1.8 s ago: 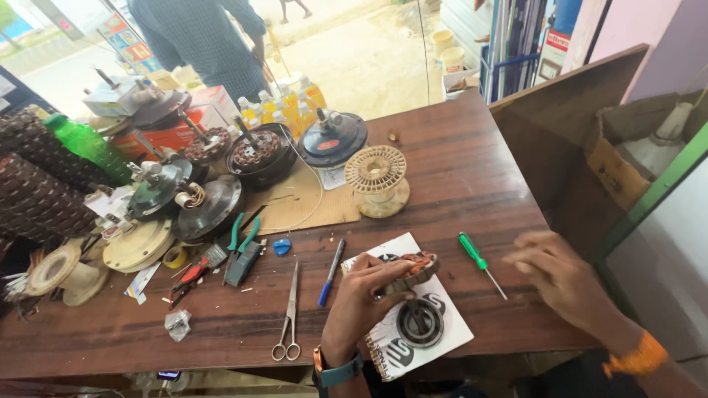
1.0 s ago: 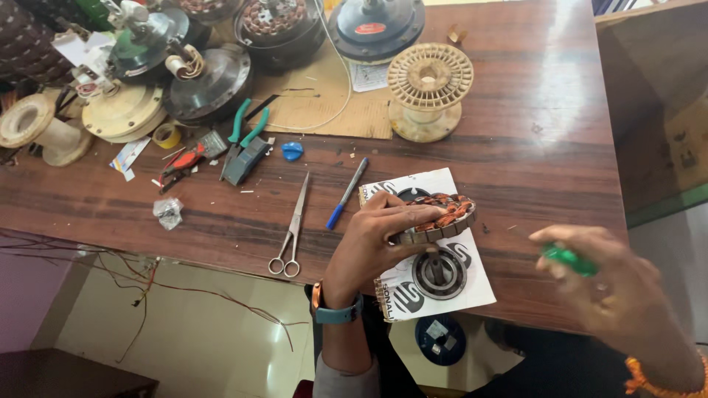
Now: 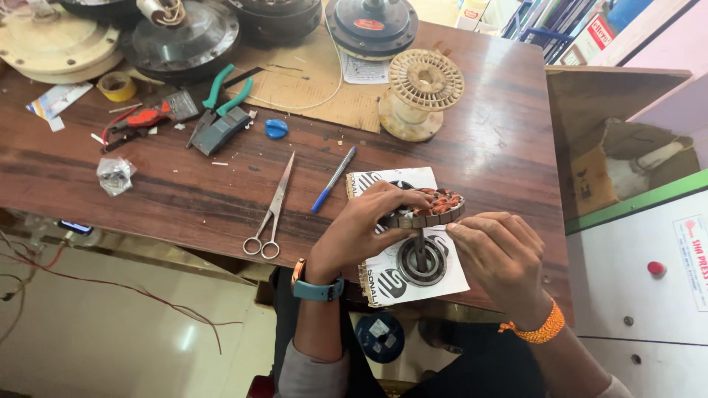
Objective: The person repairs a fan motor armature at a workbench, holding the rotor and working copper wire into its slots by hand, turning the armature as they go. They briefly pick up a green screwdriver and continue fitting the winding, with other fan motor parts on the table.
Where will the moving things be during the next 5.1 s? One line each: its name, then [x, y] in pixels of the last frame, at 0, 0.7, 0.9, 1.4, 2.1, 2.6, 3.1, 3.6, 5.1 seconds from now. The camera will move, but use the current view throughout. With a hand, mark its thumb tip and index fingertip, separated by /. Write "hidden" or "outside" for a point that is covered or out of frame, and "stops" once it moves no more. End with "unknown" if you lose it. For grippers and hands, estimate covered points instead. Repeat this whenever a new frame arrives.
green screwdriver: hidden hidden hidden [463, 243] [533, 239] [517, 216] stops
left hand: [417, 241]/[427, 204] [422, 232]/[434, 202] [421, 236]/[434, 203] [423, 233]/[426, 207] [416, 239]/[434, 187] [404, 241]/[420, 205] [418, 237]/[419, 193] [398, 227]/[395, 199] [409, 249]/[409, 198]
right hand: [451, 233]/[453, 227] [450, 236]/[449, 227] [451, 244]/[451, 226] [442, 244]/[449, 233] [511, 234]/[515, 226] [477, 249]/[477, 238] [459, 251]/[458, 246] [459, 250]/[458, 244] [465, 258]/[465, 249]

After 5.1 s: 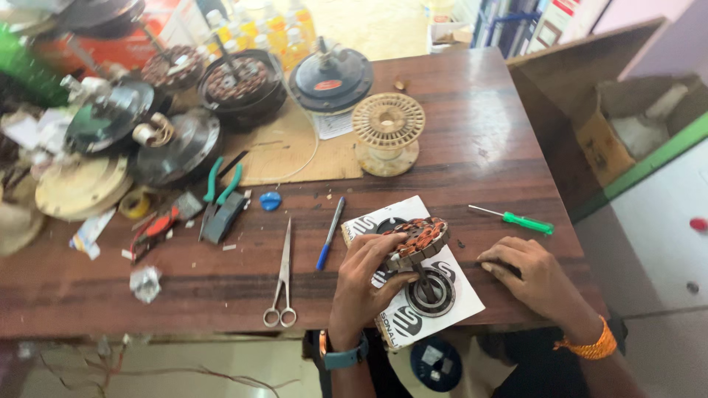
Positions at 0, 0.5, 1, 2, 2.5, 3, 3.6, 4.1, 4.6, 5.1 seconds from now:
copper-wound fan motor armature: [414, 244] [407, 245] [404, 242] [404, 242] [404, 242] [404, 242] [403, 239] [398, 234] [405, 241] [410, 244]
left hand: [419, 280]/[404, 232] [388, 298]/[349, 228] [334, 297]/[296, 244] [313, 286]/[282, 236] [331, 275]/[283, 236] [343, 278]/[295, 237] [368, 257]/[359, 235] [374, 263]/[345, 222] [392, 265]/[378, 231] [388, 299]/[373, 245]
right hand: [484, 269]/[481, 260] [471, 278]/[470, 270] [471, 262]/[470, 253] [462, 260]/[466, 255] [458, 261]/[461, 255] [459, 262]/[460, 255] [468, 251]/[469, 245] [460, 250]/[463, 245] [463, 255]/[463, 246] [483, 268]/[483, 262]

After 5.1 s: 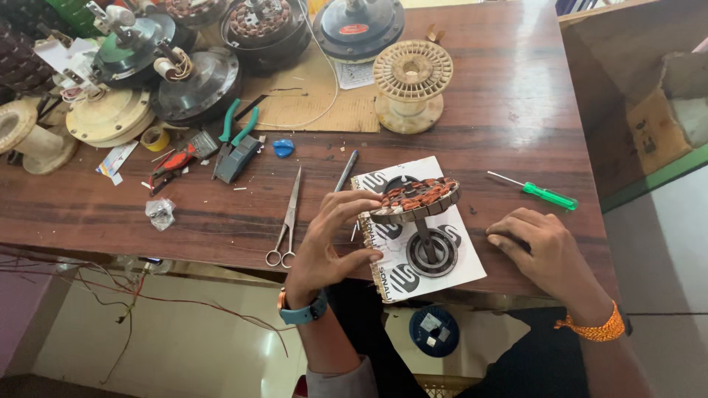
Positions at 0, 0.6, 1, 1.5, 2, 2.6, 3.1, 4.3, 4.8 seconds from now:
left hand: [388, 255]/[379, 199] [385, 220]/[391, 189] [383, 238]/[369, 183] [325, 235]/[326, 193] [276, 286]/[314, 227] [297, 259]/[344, 211] [293, 266]/[343, 217] [376, 215]/[382, 186] [380, 234]/[354, 197]

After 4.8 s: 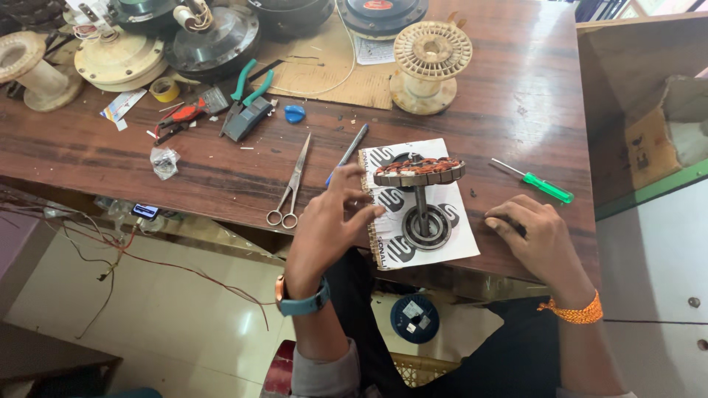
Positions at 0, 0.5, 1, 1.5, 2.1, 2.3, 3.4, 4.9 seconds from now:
copper-wound fan motor armature: [419, 171] [424, 173] [432, 175] [432, 174] [429, 177] [434, 178] [435, 178] [430, 175]
left hand: [381, 208]/[360, 169] [430, 202]/[412, 155] [426, 190]/[424, 164] [427, 188]/[424, 163] [434, 189]/[426, 164] [435, 189]/[426, 165] [432, 194]/[430, 166] [434, 198]/[425, 166]
right hand: [491, 223]/[492, 217] [448, 229]/[451, 212] [438, 227]/[441, 213] [484, 233]/[474, 239] [482, 178]/[451, 166] [474, 170]/[442, 162] [448, 121]/[428, 112] [448, 207]/[451, 193]

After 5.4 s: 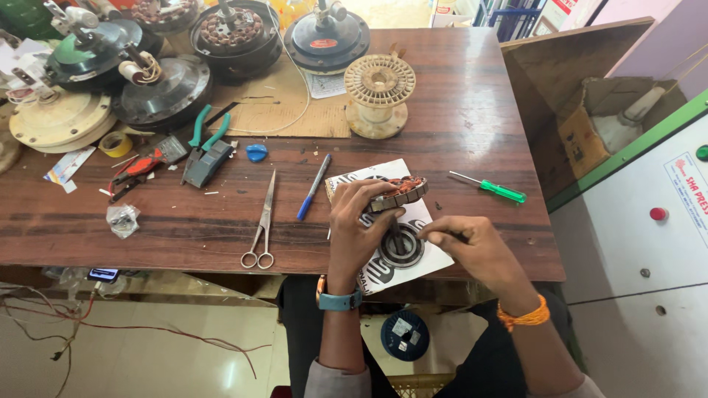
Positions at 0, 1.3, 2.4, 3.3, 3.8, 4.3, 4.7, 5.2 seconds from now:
left hand: [401, 209]/[390, 185] [414, 205]/[399, 187] [380, 197]/[379, 165] [398, 217]/[393, 183] [399, 209]/[394, 184] [392, 194]/[352, 140] [383, 191]/[367, 145] [407, 211]/[398, 176]
right hand: [429, 237]/[423, 235] [485, 157]/[477, 173] [416, 194]/[412, 190] [419, 240]/[418, 239] [430, 170]/[434, 168] [396, 165]/[405, 157] [399, 190]/[403, 182] [429, 234]/[431, 231]

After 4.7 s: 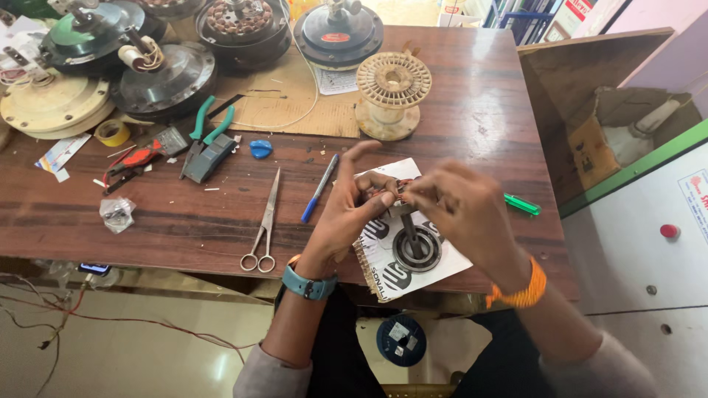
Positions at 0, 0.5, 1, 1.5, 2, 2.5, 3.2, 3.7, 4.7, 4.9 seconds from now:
copper-wound fan motor armature: [403, 195] [409, 195] [412, 195] [409, 199] [410, 196] [414, 194] [410, 196] [414, 193] stops
left hand: [392, 196]/[377, 147] [416, 218]/[408, 181] [409, 212]/[410, 186] [405, 193]/[373, 137] [398, 200]/[401, 185] [418, 211]/[413, 185] [417, 199]/[378, 138] [404, 197]/[408, 171] [426, 210]/[413, 184] [429, 210]/[413, 188]
right hand: [410, 196]/[415, 188] [436, 242]/[439, 239] [429, 182]/[436, 177] [406, 164]/[413, 161] [407, 233]/[415, 231] [473, 204]/[476, 206] [411, 160]/[415, 156] [414, 222]/[421, 219] [431, 173]/[432, 166] [435, 175]/[439, 168]

